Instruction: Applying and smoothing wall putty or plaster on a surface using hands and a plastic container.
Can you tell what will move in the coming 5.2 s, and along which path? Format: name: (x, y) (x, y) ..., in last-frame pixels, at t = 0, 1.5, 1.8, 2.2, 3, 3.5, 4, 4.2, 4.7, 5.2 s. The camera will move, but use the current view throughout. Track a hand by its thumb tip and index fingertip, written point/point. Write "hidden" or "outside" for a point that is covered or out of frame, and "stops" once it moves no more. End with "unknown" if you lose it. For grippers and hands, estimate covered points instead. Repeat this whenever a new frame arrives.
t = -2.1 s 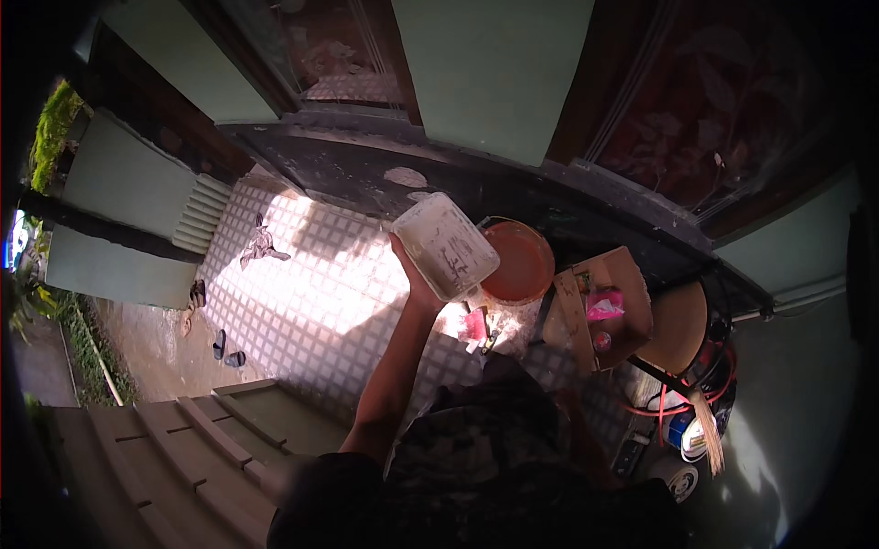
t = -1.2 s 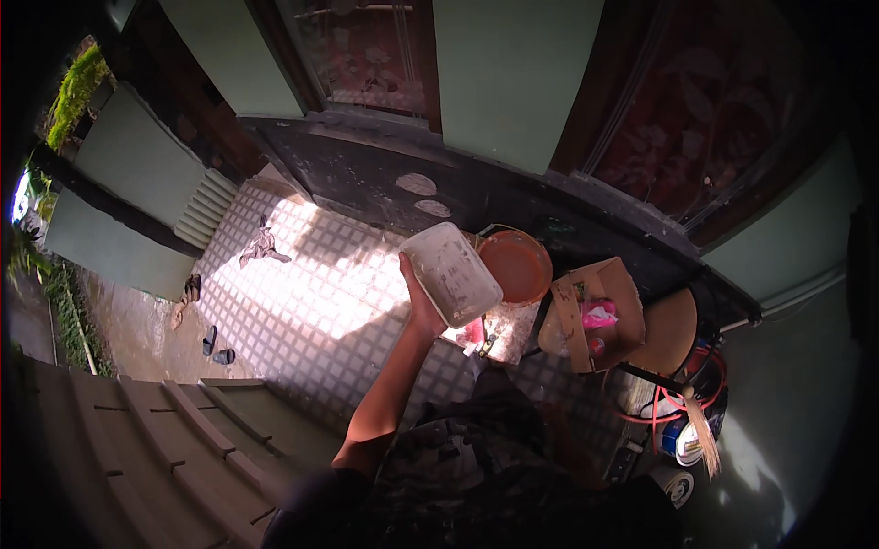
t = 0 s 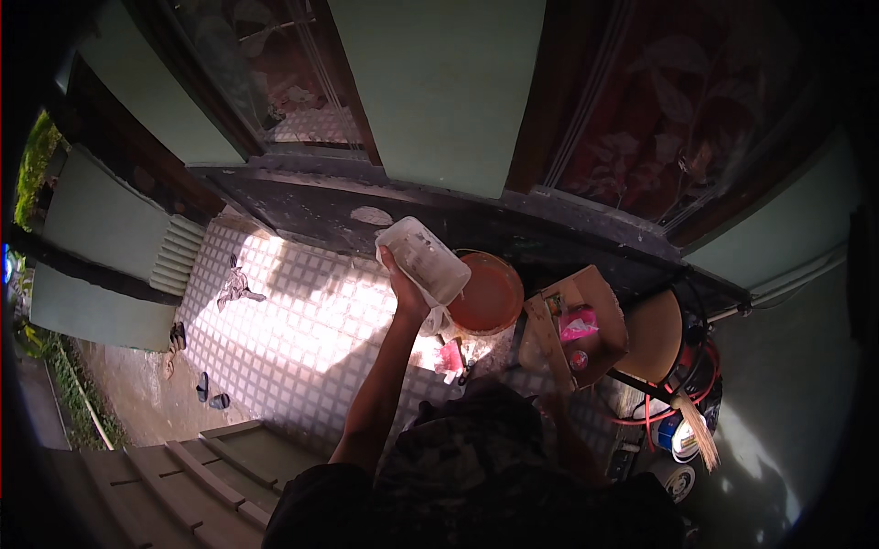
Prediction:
white rectangular plastic container: (423, 261) (373, 355) (357, 372) (364, 368) (340, 395) (335, 424) (340, 443) (344, 448) (344, 450) (344, 442)
plastic bag of white powder: (434, 316) (434, 316) (434, 316) (434, 316) (434, 316) (410, 307) (397, 311) (392, 338) (402, 345) (396, 350)
left hand: (378, 252)/(412, 237) (305, 361)/(363, 326) (299, 371)/(356, 338) (304, 368)/(360, 335) (308, 407)/(341, 367) (302, 447)/(318, 402) (294, 449)/(314, 412) (309, 464)/(326, 430) (309, 465)/(327, 431) (311, 458)/(331, 424)
right hand: (535, 403)/(537, 401) (512, 411)/(516, 408) (502, 418)/(505, 412) (506, 412)/(507, 407) (442, 365)/(440, 359) (417, 330)/(417, 325) (405, 324)/(404, 317) (400, 339)/(404, 332) (399, 337)/(405, 334) (401, 353)/(405, 348)

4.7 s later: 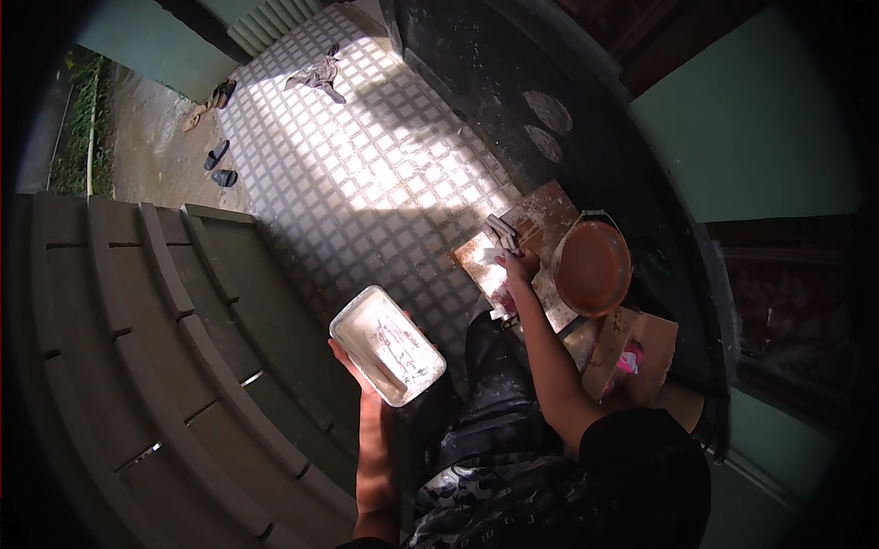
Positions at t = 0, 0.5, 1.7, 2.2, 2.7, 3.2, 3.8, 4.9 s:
white rectangular plastic container: (387, 346) (393, 337) (400, 329) (403, 327) (400, 325) (402, 323) (402, 327) (416, 325)
plastic bag of white powder: (504, 262) (481, 254) (478, 259) (486, 263) (494, 268) stops
left hand: (330, 340)/(377, 308) (338, 332)/(388, 302) (349, 319)/(400, 295) (353, 315)/(401, 293) (352, 314)/(402, 293) (354, 313)/(407, 292) (357, 315)/(407, 297) (369, 309)/(421, 293)
right hand: (501, 249)/(509, 250) (485, 262)/(490, 260) (475, 278)/(479, 274) (493, 288)/(482, 279) (479, 280)/(481, 269) (475, 291)/(476, 278) (481, 291)/(482, 277) (489, 281)/(493, 261)

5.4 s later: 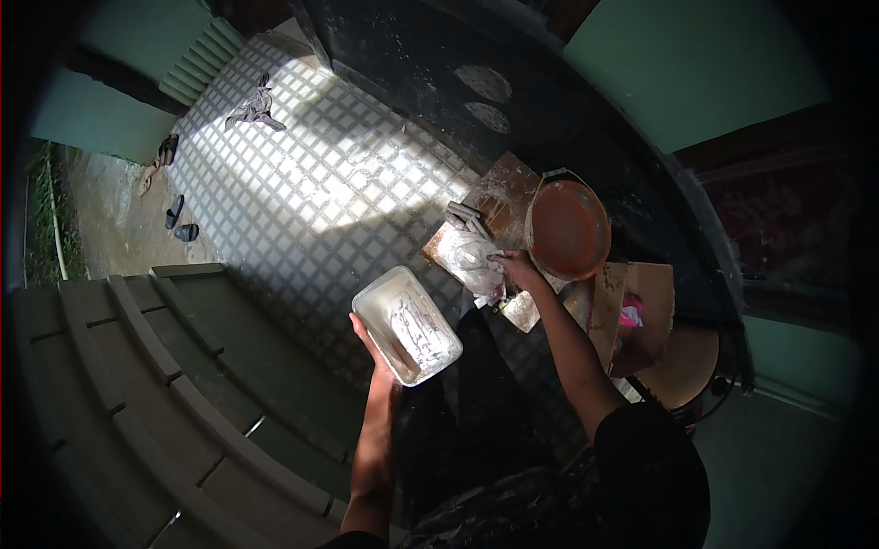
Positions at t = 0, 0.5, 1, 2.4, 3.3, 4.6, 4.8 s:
white rectangular plastic container: (407, 325) (457, 304) (472, 307) (452, 317) (450, 323) (438, 328) (436, 338)
left hand: (350, 315)/(403, 292) (390, 283)/(458, 265) (392, 280)/(476, 252) (354, 306)/(453, 263) (352, 311)/(451, 266) (335, 325)/(429, 276) (333, 332)/(431, 282)
right hand: (488, 260)/(489, 259) (493, 268)/(488, 256) (469, 278)/(463, 246) (497, 320)/(455, 306) (488, 350)/(435, 326) (438, 316)/(398, 298) (439, 334)/(405, 320)

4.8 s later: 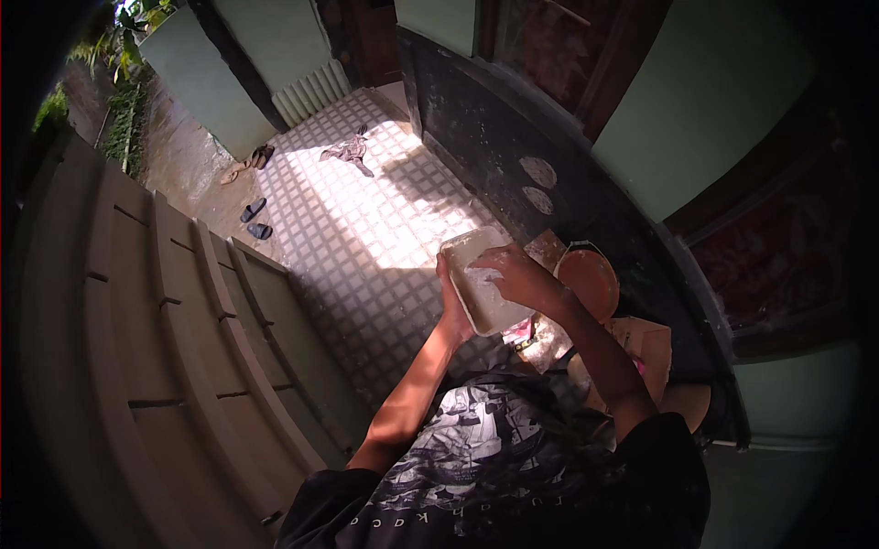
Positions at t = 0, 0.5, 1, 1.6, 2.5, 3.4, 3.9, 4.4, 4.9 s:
white rectangular plastic container: (488, 281) (487, 288) (482, 290) (477, 294) (440, 312) (438, 315) stops
plastic bag of white powder: hidden hidden hidden hidden (523, 297) (500, 308) stops
left hand: (434, 256)/(490, 253) (435, 265)/(486, 259) (431, 268)/(488, 263) (424, 272)/(479, 267) (395, 299)/(439, 287) (395, 311)/(437, 292) (397, 314)/(436, 298) unknown
right hand: (489, 282)/(472, 267) (484, 290)/(473, 273) (484, 295)/(484, 261) (515, 281)/(519, 263) (524, 297)/(517, 301) (493, 309)/(497, 307) (486, 314)/(492, 306) (486, 310)/(495, 302) (501, 314)/(503, 312)

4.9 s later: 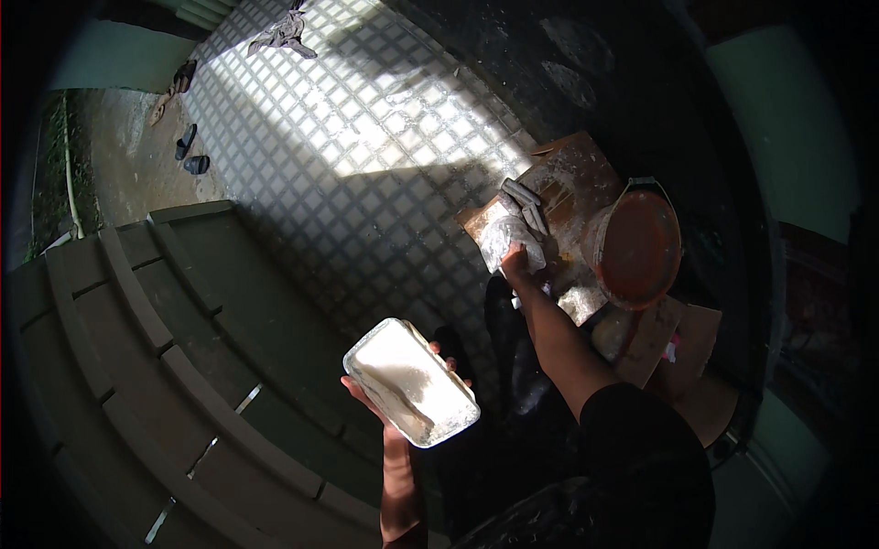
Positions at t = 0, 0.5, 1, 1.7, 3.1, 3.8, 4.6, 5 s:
white rectangular plastic container: (405, 388) (406, 386) (407, 395) (410, 407) (534, 509) (534, 502) (539, 499) (544, 505)
right hand: (504, 249)/(507, 244) (498, 258)/(501, 256) (499, 240)/(509, 229) (541, 256)/(540, 259) (564, 466)/(558, 444) (539, 512)/(498, 504) (603, 493)/(558, 496) (612, 459)/(567, 477)

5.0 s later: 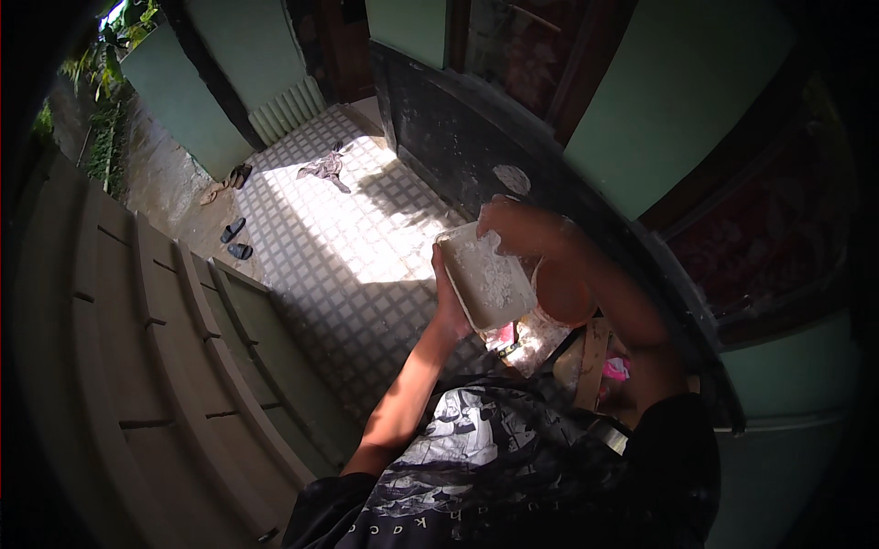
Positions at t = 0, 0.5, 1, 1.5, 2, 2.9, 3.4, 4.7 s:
right hand: (502, 247)/(480, 234) (473, 247)/(450, 233) (516, 285)/(487, 274) (495, 271)/(461, 256) (490, 263)/(451, 242) (487, 258)/(474, 227) (488, 259)/(472, 237) (492, 268)/(479, 254)

